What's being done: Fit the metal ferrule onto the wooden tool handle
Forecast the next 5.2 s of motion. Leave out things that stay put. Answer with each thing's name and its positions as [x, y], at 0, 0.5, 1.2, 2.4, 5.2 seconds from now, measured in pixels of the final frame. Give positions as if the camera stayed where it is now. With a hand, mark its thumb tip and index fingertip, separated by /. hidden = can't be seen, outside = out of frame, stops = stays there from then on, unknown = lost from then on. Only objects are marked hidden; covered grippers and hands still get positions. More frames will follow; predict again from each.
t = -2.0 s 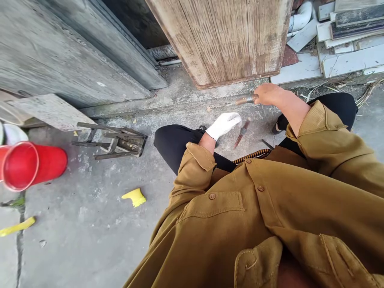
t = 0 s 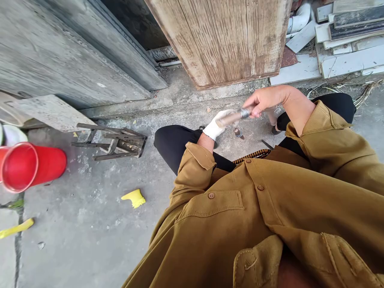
bent wooden handle with metal band: [250, 111] [248, 97] [258, 81] [244, 77] [245, 65]
curved dark metal tool head: [239, 114] [240, 112] [242, 122] [227, 96] [226, 82]
left hand: [241, 114]/[235, 121] [238, 118]/[239, 115] [239, 125]/[243, 117] [234, 97]/[233, 103] [234, 84]/[230, 92]
right hand: [249, 121]/[251, 120] [244, 101]/[239, 104] [249, 71]/[253, 77] [234, 76]/[237, 80] [238, 81]/[246, 79]

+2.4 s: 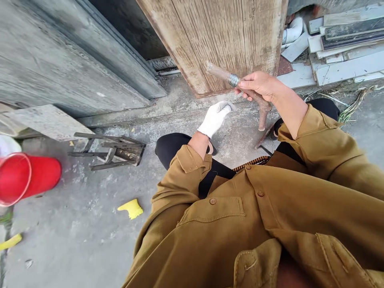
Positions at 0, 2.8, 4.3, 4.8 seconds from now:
bent wooden handle with metal band: [244, 87] [245, 77] [246, 78] [253, 100]
curved dark metal tool head: [227, 106] [226, 92] stops
left hand: [235, 106]/[234, 111] [234, 94]/[230, 101] [232, 91]/[229, 101] [231, 97]/[228, 104]
right hand: [234, 86]/[237, 90] [238, 92]/[246, 89] [234, 88]/[242, 88] [255, 103]/[258, 102]

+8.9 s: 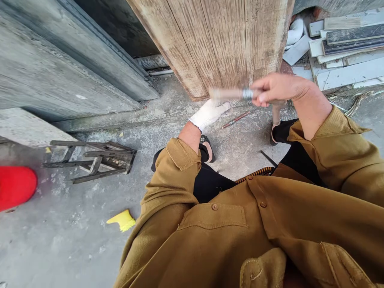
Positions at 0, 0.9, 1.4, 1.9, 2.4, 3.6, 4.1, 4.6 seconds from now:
bent wooden handle with metal band: [255, 94] [249, 101] [251, 91] [256, 75] [255, 84] [247, 123] [256, 79] [247, 122]
curved dark metal tool head: hidden hidden [238, 116] [231, 106] [233, 113] [233, 113] [241, 118] [231, 107]
left hand: [233, 106]/[231, 113] [233, 107]/[232, 113] [240, 116]/[237, 123] [236, 109]/[233, 116] [238, 116]/[234, 122] [236, 115]/[233, 120] [247, 121]/[242, 127] [234, 109]/[232, 114]
right hand: [251, 100]/[251, 101] [243, 109]/[248, 109] [249, 102]/[253, 101] [249, 81]/[247, 84] [252, 94]/[258, 95] [254, 125]/[255, 125] [252, 87]/[257, 86] [255, 127]/[255, 128]

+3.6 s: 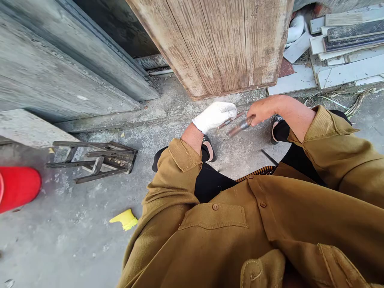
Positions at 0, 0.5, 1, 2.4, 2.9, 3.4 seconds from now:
bent wooden handle with metal band: [247, 122] [256, 77] [247, 121] [253, 89] [249, 119] [248, 107]
curved dark metal tool head: [233, 112] [241, 117] [230, 106] [241, 120] [230, 106] [239, 130]
left hand: [235, 114]/[232, 119] [247, 120]/[242, 126] [234, 108]/[232, 113] [248, 122]/[241, 129] [234, 108]/[231, 113] [242, 134]/[239, 138]
right hand: [254, 124]/[255, 124] [252, 85]/[257, 85] [255, 126]/[255, 127] [253, 98]/[258, 96] [254, 121]/[255, 122] [250, 115]/[253, 114]

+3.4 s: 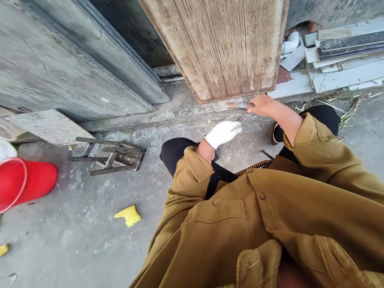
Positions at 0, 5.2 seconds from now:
bent wooden handle with metal band: [247, 106] [248, 114]
right hand: [248, 112]/[251, 112] [245, 122]/[249, 121]

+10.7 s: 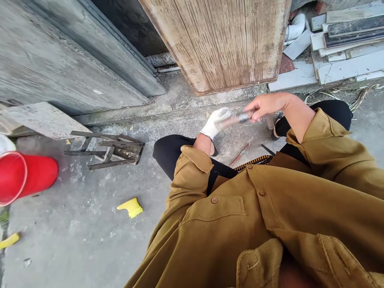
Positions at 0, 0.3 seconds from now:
bent wooden handle with metal band: [248, 115] [254, 89]
left hand: [233, 112]/[231, 118] [247, 120]/[244, 125]
right hand: [252, 120]/[251, 120] [250, 96]/[255, 97]

